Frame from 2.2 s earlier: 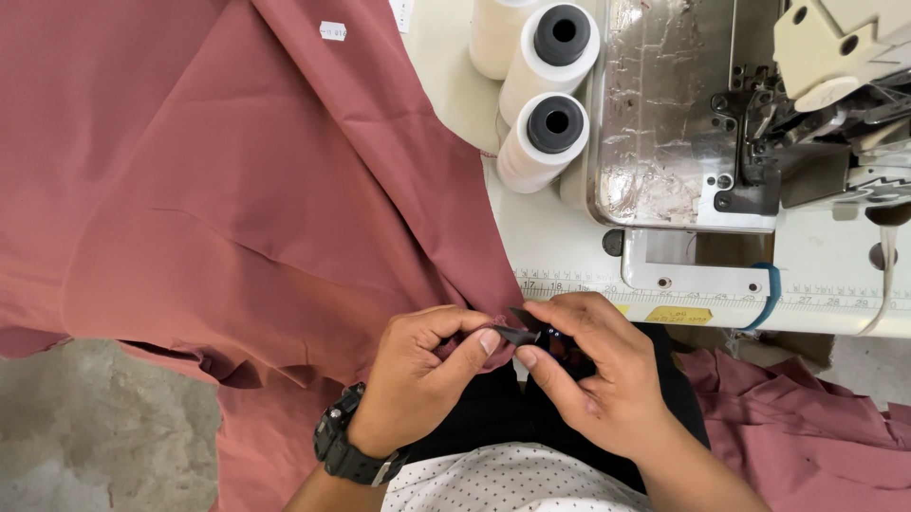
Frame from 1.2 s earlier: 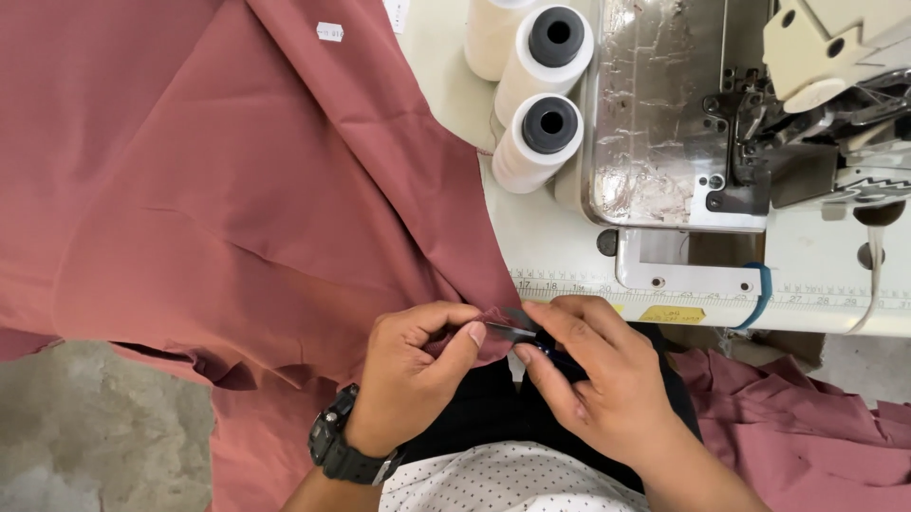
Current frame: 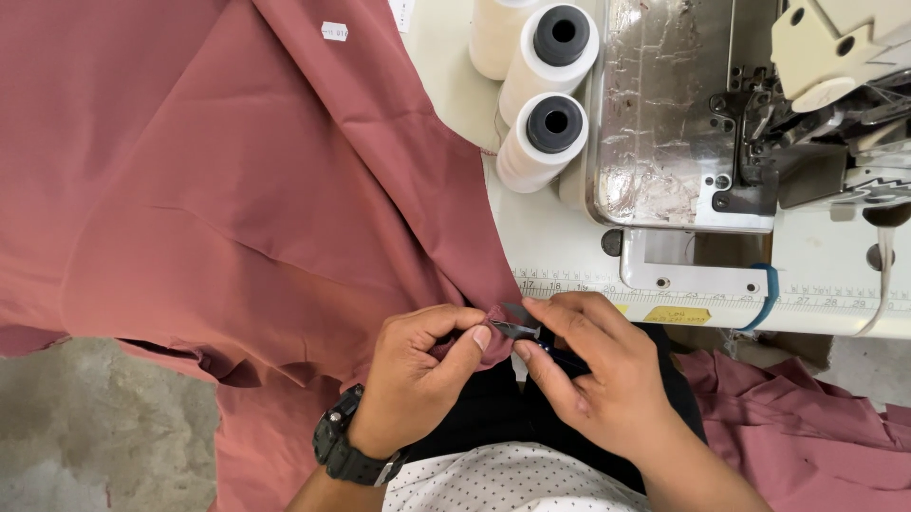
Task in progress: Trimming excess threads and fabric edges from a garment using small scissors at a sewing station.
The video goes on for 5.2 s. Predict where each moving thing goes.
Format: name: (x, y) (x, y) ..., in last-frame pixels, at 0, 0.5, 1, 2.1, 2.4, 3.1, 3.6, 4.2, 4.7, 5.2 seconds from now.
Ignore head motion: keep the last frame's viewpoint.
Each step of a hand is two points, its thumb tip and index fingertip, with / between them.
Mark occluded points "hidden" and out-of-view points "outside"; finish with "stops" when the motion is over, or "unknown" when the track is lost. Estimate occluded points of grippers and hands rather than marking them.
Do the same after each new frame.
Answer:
small black thread snips: (545, 337) (545, 332) (580, 355) (582, 364) (558, 391) (603, 376) (586, 361) (663, 332) (577, 348) (623, 337)
dusty pink garment: (222, 178) (219, 182) (223, 180) (173, 137) (173, 143) (208, 156) (221, 153) (216, 164) stops
left hand: (482, 330)/(496, 334) (491, 331)/(495, 341) (491, 330)/(493, 332) (487, 336)/(471, 349) (492, 337)/(473, 353) (492, 323)/(473, 341) (501, 320)/(492, 335) (510, 322)/(517, 320) (525, 330)/(504, 342) (522, 334)/(484, 348)
right hand: (523, 343)/(529, 303) (517, 342)/(518, 306) (512, 368)/(526, 340) (542, 372)/(551, 385) (550, 392)/(537, 394) (575, 378)/(572, 370) (568, 368)/(560, 362) (616, 331)/(606, 357) (563, 347)/(567, 337) (576, 334)/(587, 340)

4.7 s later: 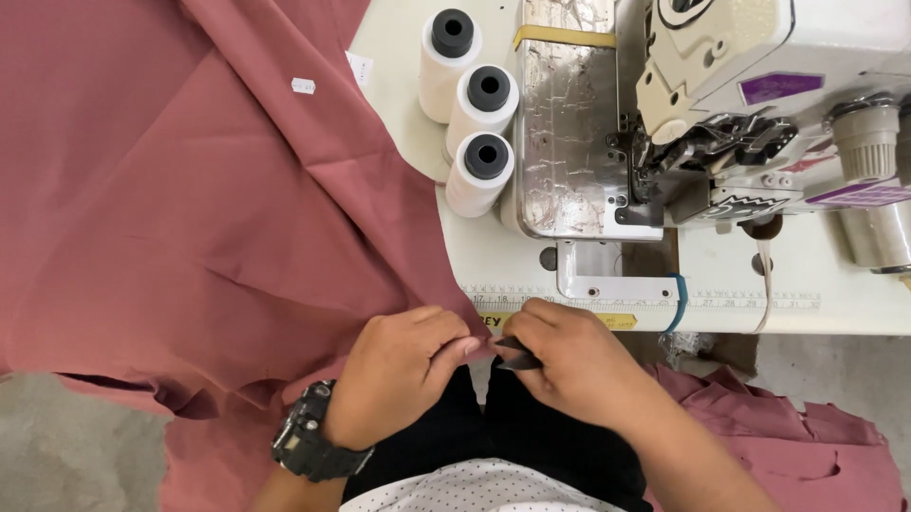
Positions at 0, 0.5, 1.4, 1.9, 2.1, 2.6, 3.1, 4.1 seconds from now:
small black thread snips: (521, 356) (559, 343) (552, 350) (504, 370) (493, 356) (540, 339) (569, 341) (531, 384)
left hand: (473, 339)/(456, 353) (471, 344)/(438, 360) (500, 348)/(492, 355) (454, 359)/(457, 369) (438, 364)/(437, 373) (479, 344)/(454, 355) (481, 344)/(455, 353) (440, 340)/(464, 319)
right hand: (509, 356)/(512, 347) (519, 342)/(530, 348) (517, 348)/(541, 348) (478, 364)/(494, 364) (458, 358)/(482, 357) (501, 337)/(522, 345) (529, 339)/(542, 345) (524, 393)/(510, 376)

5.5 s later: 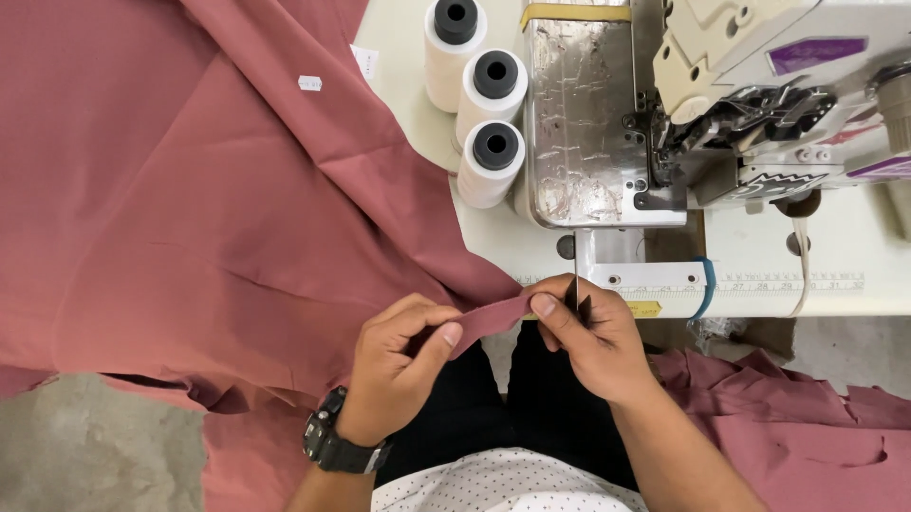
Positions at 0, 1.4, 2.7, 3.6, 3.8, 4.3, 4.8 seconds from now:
small black thread snips: (578, 304) (537, 323) (539, 326) (554, 339) (576, 340) (551, 356) (588, 339)
left hand: (456, 326)/(464, 324) (458, 311)/(480, 291) (474, 321)/(475, 333) (484, 331)/(480, 338) (485, 336)/(478, 343) (478, 347)/(472, 367) (482, 344)/(473, 362)
right hand: (542, 298)/(530, 308) (527, 334)/(531, 285) (518, 339)/(520, 293) (511, 338)/(515, 314) (522, 336)/(515, 333) (502, 368)/(506, 378) (537, 356)/(552, 377)

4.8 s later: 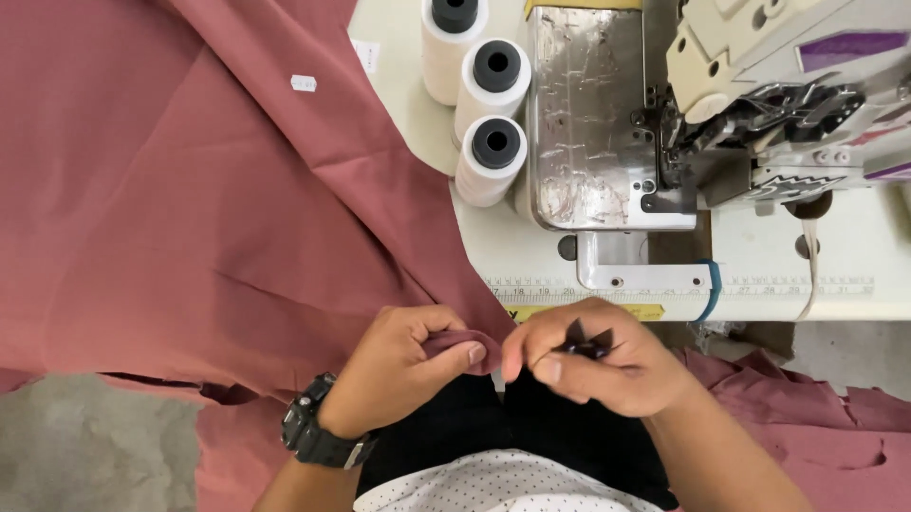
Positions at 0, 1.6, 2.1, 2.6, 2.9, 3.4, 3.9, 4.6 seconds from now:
small black thread snips: (584, 346) (527, 301) (526, 309) (525, 316) (550, 321) (535, 323) (536, 328) (529, 334)
dusty pink garment: (192, 203) (234, 182) (255, 167) (275, 153) (187, 193) (184, 188) (185, 188) (176, 192)
left hand: (475, 346)/(466, 365) (437, 337)/(438, 317) unknown
right hand: (531, 363)/(546, 384) (482, 315)/(468, 305) (489, 308)/(482, 293) (490, 316)/(492, 318) (533, 333)/(525, 271) (520, 332)/(528, 281) (518, 334)/(525, 284) (509, 338)/(519, 292)

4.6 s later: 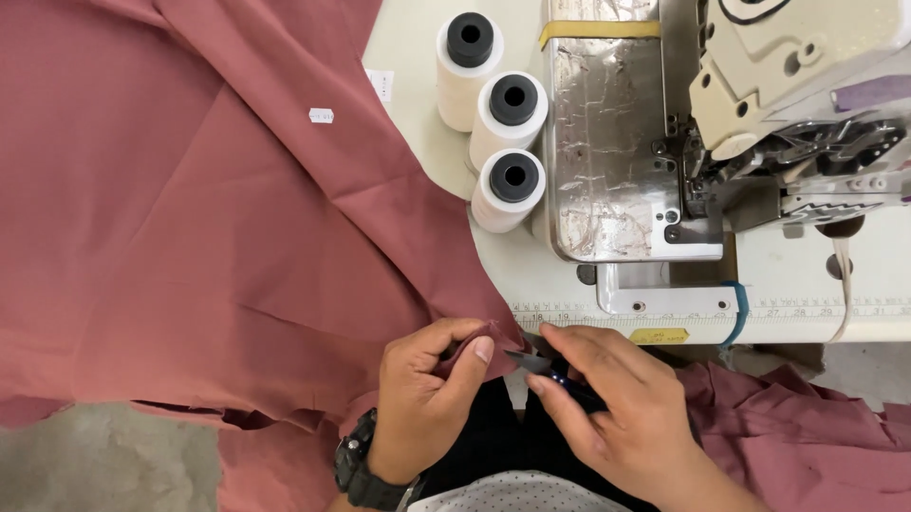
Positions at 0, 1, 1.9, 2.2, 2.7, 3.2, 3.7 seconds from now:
dusty pink garment: (205, 238) (196, 243) (192, 251) stops
left hand: (485, 338)/(498, 338) (487, 344)/(504, 343) (484, 345)/(495, 346) (485, 347)/(497, 348) (485, 348)/(498, 344) (485, 351)/(499, 361) (498, 362)/(507, 359)
right hand: (535, 373)/(545, 327) (519, 367)/(526, 320) (529, 368)/(541, 325) (530, 367)/(541, 323) (529, 368)/(541, 322) (521, 377)/(530, 337) (522, 370)/(528, 329)

